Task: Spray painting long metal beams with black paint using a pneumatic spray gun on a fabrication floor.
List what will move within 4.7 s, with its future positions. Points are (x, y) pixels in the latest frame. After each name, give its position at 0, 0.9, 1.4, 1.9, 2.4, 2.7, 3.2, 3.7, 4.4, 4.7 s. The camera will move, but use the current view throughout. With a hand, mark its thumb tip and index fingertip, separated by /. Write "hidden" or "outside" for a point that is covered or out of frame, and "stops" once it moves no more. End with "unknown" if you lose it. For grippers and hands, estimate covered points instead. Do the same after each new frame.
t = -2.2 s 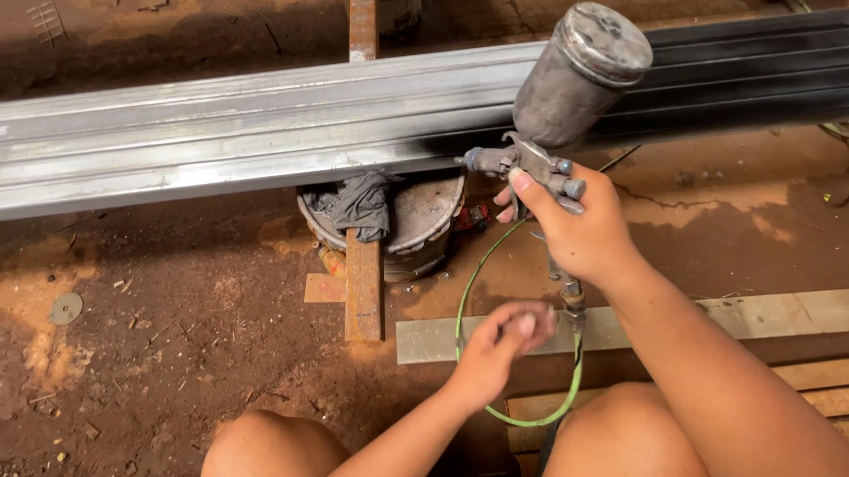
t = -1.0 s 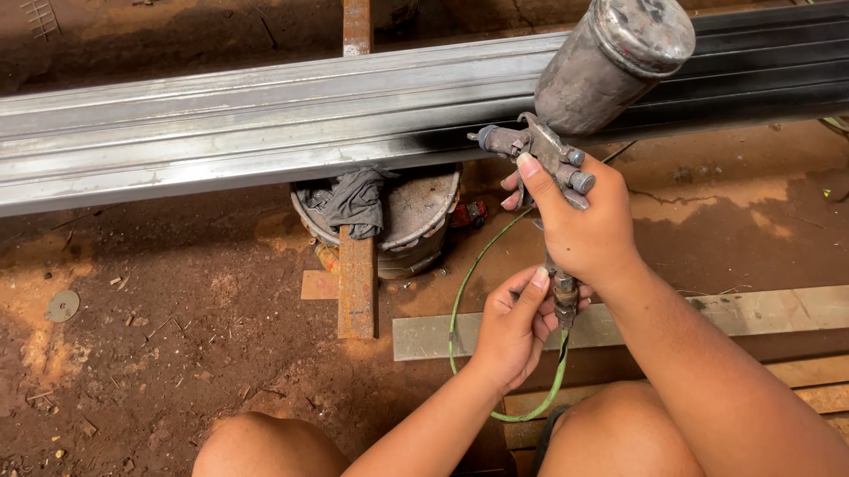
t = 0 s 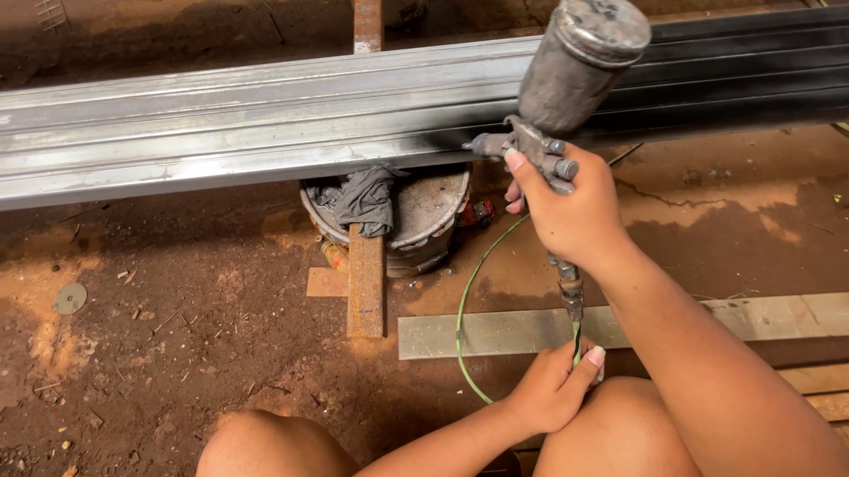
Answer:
metal spray gun with paint cup: (547, 135) (557, 143) (557, 140) (560, 141) (560, 140) (640, 131) (560, 144) (579, 145) (726, 134) (625, 138)
left hand: (597, 351)/(593, 376) (553, 276)/(557, 265) (553, 274)/(561, 262) (551, 275)/(561, 264) (557, 281)/(565, 268) (600, 390)/(593, 406) (541, 443)/(529, 424) (521, 430)/(508, 422) (525, 432)/(524, 409) (523, 435)/(514, 415)
right hand: (516, 155)/(514, 174) (519, 162)/(510, 193) (523, 160)/(520, 190) (524, 160)/(523, 191) (525, 159)/(526, 185) (601, 142)/(595, 146) (528, 167)/(531, 199) (544, 164)/(540, 175) (685, 142)/(676, 163) (593, 157)/(587, 180)

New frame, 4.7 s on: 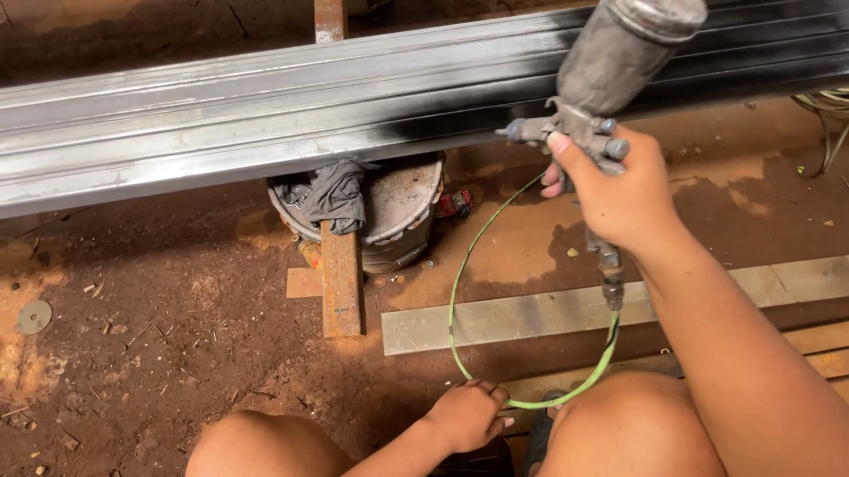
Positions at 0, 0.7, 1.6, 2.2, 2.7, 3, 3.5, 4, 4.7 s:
metal spray gun with paint cup: (589, 119) (686, 89) (481, 103) (585, 86) (691, 81) (584, 87) (479, 112) (608, 84) (698, 25)
left hand: (509, 422)/(500, 403) (514, 416)/(511, 391) (501, 423)/(495, 401) (506, 413)/(497, 399) (508, 407)/(503, 388) (506, 413)/(496, 396) (503, 419)/(490, 405) (508, 414)/(500, 394) (512, 400)/(501, 392)
right hand: (558, 140)/(554, 164) (645, 102)/(640, 123) (452, 123)/(450, 134) (552, 97)/(549, 83) (654, 87)/(640, 95) (553, 98)/(546, 98) (456, 134)/(456, 148) (575, 97)/(567, 114) (659, 43)/(649, 54)

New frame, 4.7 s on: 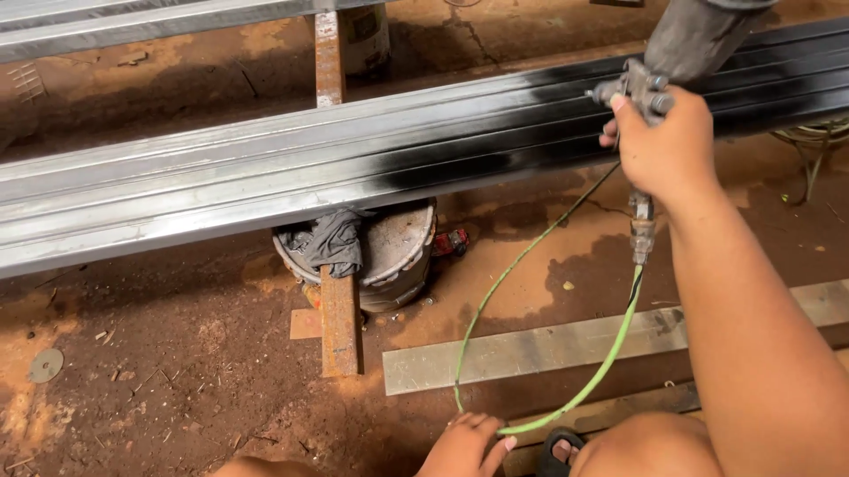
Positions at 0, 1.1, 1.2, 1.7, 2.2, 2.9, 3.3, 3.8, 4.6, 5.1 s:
metal spray gun with paint cup: (653, 82) (497, 127) (519, 123) (644, 107) (545, 124) (465, 156) (641, 137) (604, 82) (450, 109) (545, 101)
left hand: (515, 437)/(505, 429) (518, 470)/(505, 452) (520, 470)/(506, 451) (526, 467)/(515, 440) (522, 471)/(508, 449) outside/(508, 458) outside/(524, 455) (528, 455)/(521, 421) (525, 465)/(514, 435) (530, 466)/(521, 434)
right hand: (621, 98)/(614, 107) (474, 140)/(472, 161) (494, 138)/(490, 154) (613, 121)/(612, 139) (520, 139)/(514, 149) (444, 175)/(448, 195) (606, 152)/(603, 174) (581, 93)/(572, 111) (428, 122)/(431, 141) (521, 111)/(516, 127)

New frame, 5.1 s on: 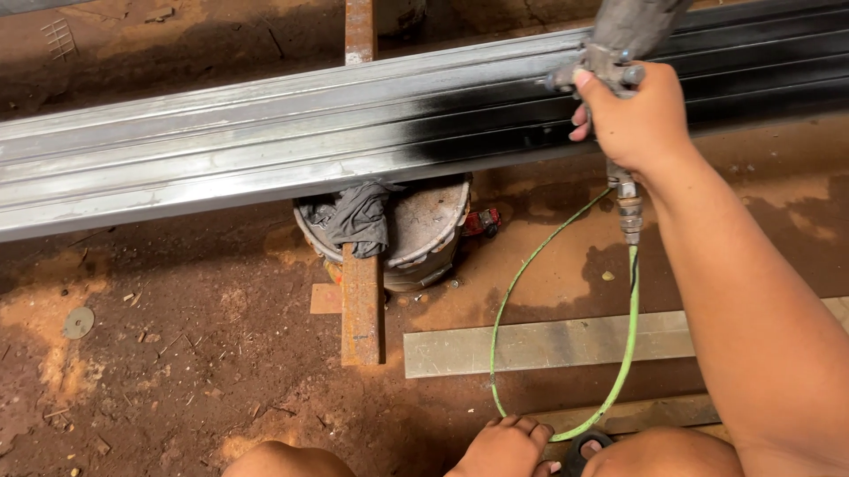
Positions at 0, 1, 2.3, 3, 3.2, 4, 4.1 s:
metal spray gun with paint cup: (613, 64) (562, 76) (709, 38) (530, 53) (496, 57) (628, 41) (644, 40)
left hand: (555, 469)/(547, 433) (548, 470)/(535, 440) (554, 453)/(546, 409) (548, 465)/(535, 431) (547, 465)/(534, 428) (554, 461)/(544, 422) (555, 460)/(545, 419)
right hand: (581, 75)/(574, 95) (532, 88)/(529, 113) (681, 44)/(676, 71) (509, 66)/(499, 86) (470, 66)/(470, 85) (600, 55)/(595, 74) (616, 50)/(609, 69)

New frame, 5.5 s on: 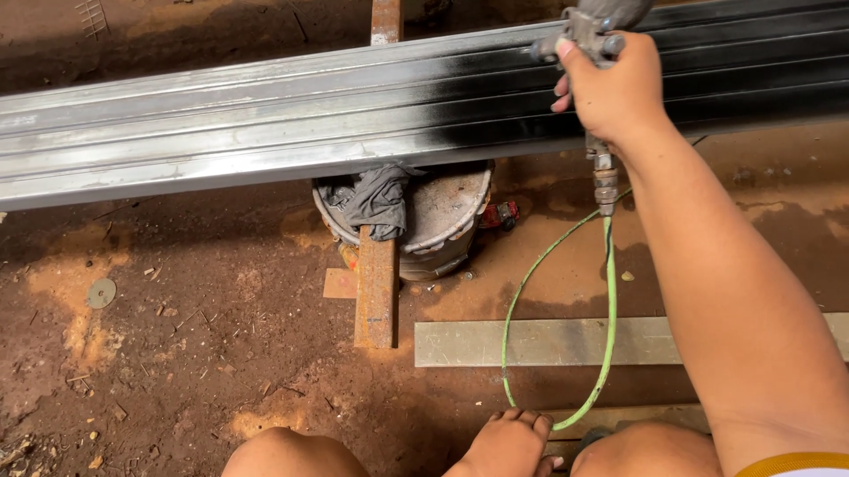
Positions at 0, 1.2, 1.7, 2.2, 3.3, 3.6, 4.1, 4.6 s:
metal spray gun with paint cup: (592, 34) (582, 19) (519, 23) (666, 34) (517, 38) (548, 97) (672, 104) (718, 114)
left hand: (557, 463)/(543, 428) (563, 430)/(551, 409) (562, 445)/(548, 415) (572, 447)/(563, 405) (568, 453)/(554, 419) (565, 450)/(551, 413) (577, 447)/(566, 401) (570, 447)/(559, 404)
right hand: (565, 46)/(557, 67) (569, 2)/outside (507, 14)/(514, 8) (648, 7)/outside (500, 28)/(502, 29) (516, 20)/(513, 22) (660, 19)/(643, 13) (721, 41)/(694, 47)

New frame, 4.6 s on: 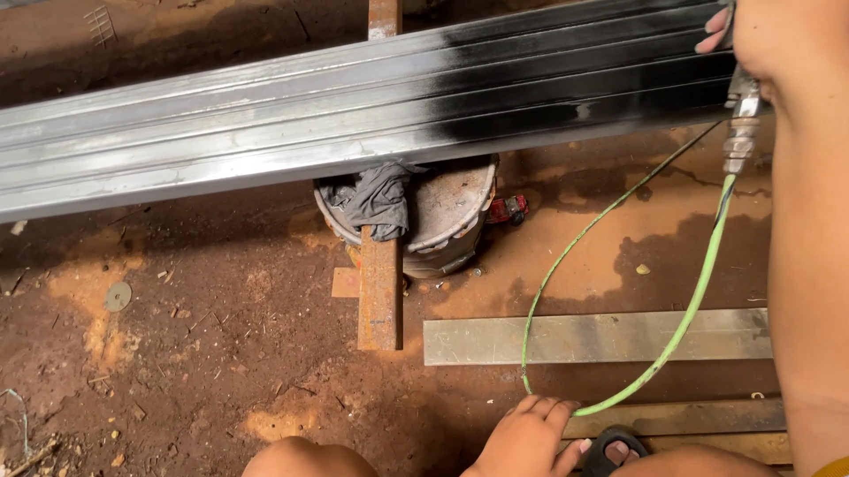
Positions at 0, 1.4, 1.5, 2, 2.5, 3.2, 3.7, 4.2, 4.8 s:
metal spray gun with paint cup: (743, 95) (786, 44) (847, 43) (680, 116) (566, 139) (759, 73) outside outside (667, 69)
green air hose: (524, 363) (531, 368) (531, 365) (537, 371) (502, 365) (484, 341) (489, 366) (533, 464) (542, 472)
left hand: (585, 446)/(574, 402) (700, 357)/(696, 316) (733, 377)/(737, 353) (686, 450)/(686, 436) (564, 450)/(545, 436) (546, 407)/(523, 412) (563, 440)/(534, 446) outside outside
right hand: (747, 16)/(716, 25) (738, 57)/(731, 53) (796, 51)/(797, 55) (638, 139)/(641, 170) (538, 178)/(521, 196) (702, 164)/(671, 113) (796, 83)/(764, 86) outside (609, 103)/(613, 145)

